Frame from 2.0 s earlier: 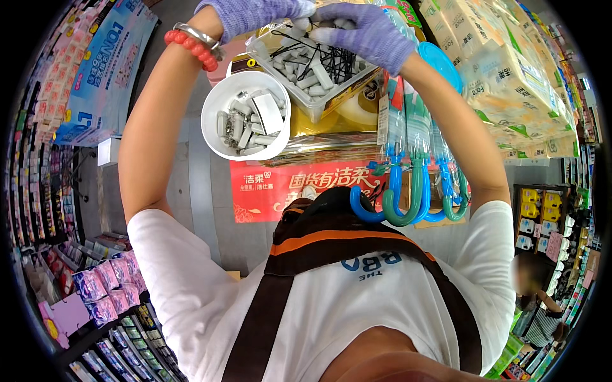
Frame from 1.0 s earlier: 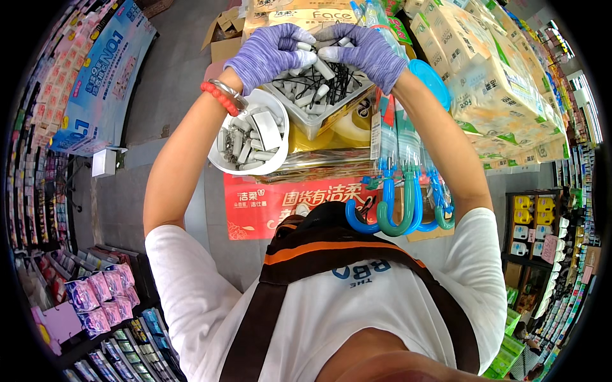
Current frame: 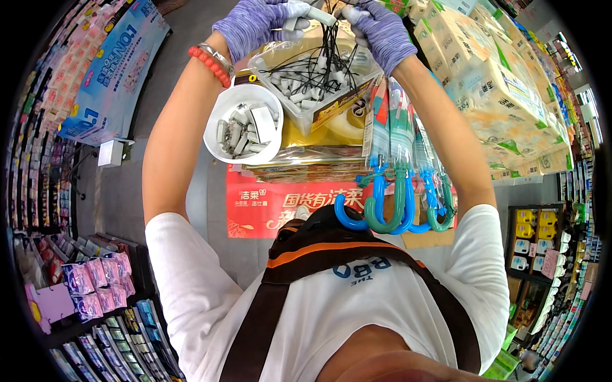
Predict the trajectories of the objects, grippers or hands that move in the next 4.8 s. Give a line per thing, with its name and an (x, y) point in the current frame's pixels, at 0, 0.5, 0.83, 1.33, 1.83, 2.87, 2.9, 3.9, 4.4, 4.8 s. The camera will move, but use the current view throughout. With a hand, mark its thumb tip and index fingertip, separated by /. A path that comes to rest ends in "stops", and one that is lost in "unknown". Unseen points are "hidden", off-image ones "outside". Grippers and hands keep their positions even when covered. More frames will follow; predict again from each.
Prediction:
grey security tag with black cord loop: (352, 16) (359, 24) (363, 24) (374, 16) (361, 18) (356, 26) (355, 25) (496, 181) (469, 181) (450, 202)
white security tag with black cord: (322, 16) (287, 25) (289, 54) (312, 67) (328, 80) hidden hidden hidden hidden hidden
left hand: (302, 10)/(308, 6) (265, 18)/(273, 15) (275, 45)/(284, 37) (302, 57)/(314, 50) (316, 67)/(324, 60) (349, 30)/(342, 25) (348, 31)/(341, 25) (407, 174)/(409, 161) (382, 241)/(391, 221) (379, 222)/(383, 207)
right hand: (347, 9)/outside (357, 21)/(360, 13) (356, 29)/(357, 22) (372, 16)/(374, 11) (358, 20)/(366, 15) (357, 29)/(363, 24) (356, 30)/(362, 24) (516, 155)/(509, 155) (480, 169)/(472, 165) (462, 194)/(448, 195)

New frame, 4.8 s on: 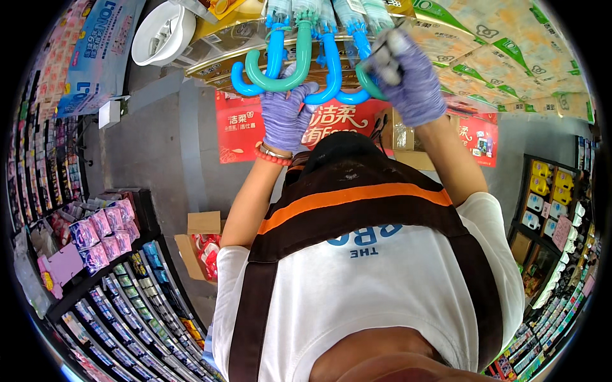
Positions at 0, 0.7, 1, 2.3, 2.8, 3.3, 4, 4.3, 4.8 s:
grey security tag with black cord loop: (385, 53) (417, 44) (416, 39) (364, 42) (367, 37) (366, 35) (366, 18) (373, 19) (359, 16)
child's umbrella with blue hooked handle: (327, 24) (319, 24) (321, 27) stops
left hand: (316, 104)/(312, 83) (314, 67)/(312, 51) (318, 70)/(316, 64) (309, 69)/(305, 65) (310, 70)/(309, 62) (310, 68)/(309, 66) (306, 68)/(309, 66) (306, 80)/(307, 77) (319, 77)/(318, 77)
right hand: (399, 38)/(382, 46) (430, 31)/(416, 33) (421, 26)/(410, 28) (348, 39)/(351, 39) (351, 35)/(356, 38) (348, 34)/(351, 33) (359, 17)/(358, 20) (373, 9)/(367, 14) (356, 7)/(359, 8)

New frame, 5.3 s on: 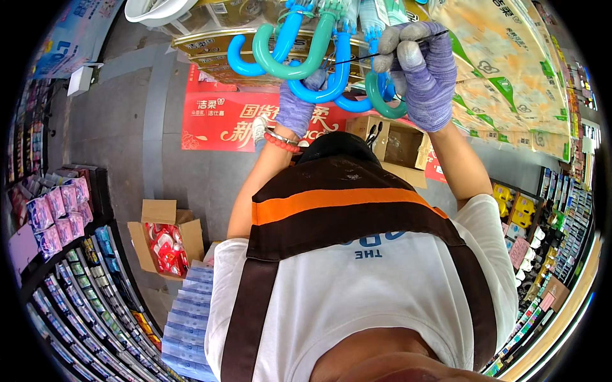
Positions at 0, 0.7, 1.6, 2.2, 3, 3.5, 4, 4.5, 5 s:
grey security tag with black cord loop: (402, 48) (366, 50) (346, 60) (347, 63) (359, 61) (358, 54) (355, 48) (352, 51) (345, 58)
left hand: (323, 73)/(321, 76) (316, 72)/(316, 67) (306, 62)/(308, 55) (339, 77)/(335, 60) (348, 76)/(344, 67) (337, 69)/(338, 67) (334, 63)/(334, 64) stops
right hand: (405, 46)/(404, 37) (355, 53)/(355, 46) (353, 68)/(345, 60) (359, 65)/(346, 54) (369, 67)/(364, 54) (366, 60)/(365, 48) (363, 56)/(362, 43) (366, 62)/(356, 47) (363, 63)/(350, 55)

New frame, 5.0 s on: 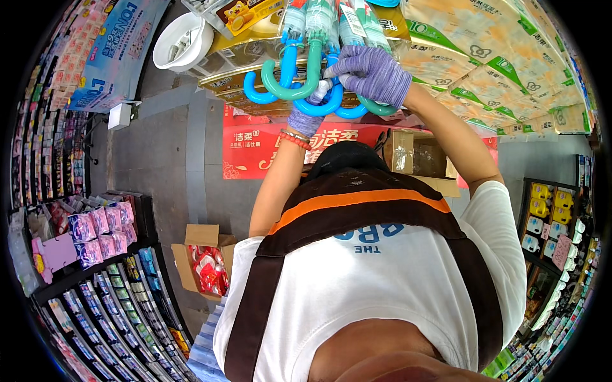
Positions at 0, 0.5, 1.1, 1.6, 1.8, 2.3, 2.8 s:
grey security tag with black cord loop: (331, 75) (325, 78) (321, 45) (355, 35) (347, 30) (343, 34) (347, 44)
left hand: (322, 82)/(329, 81) (336, 83)/(340, 69) (318, 52)/(311, 38) (325, 40)/(329, 36) (330, 43)/(334, 38) (335, 46)/(333, 40) (347, 51)/(326, 33)
right hand: (343, 76)/(331, 72) (330, 83)/(330, 74) (326, 55)/(323, 45) (368, 33)/(355, 19) (362, 31)/(359, 14) (354, 37)/(347, 24) (355, 45)/(348, 39)

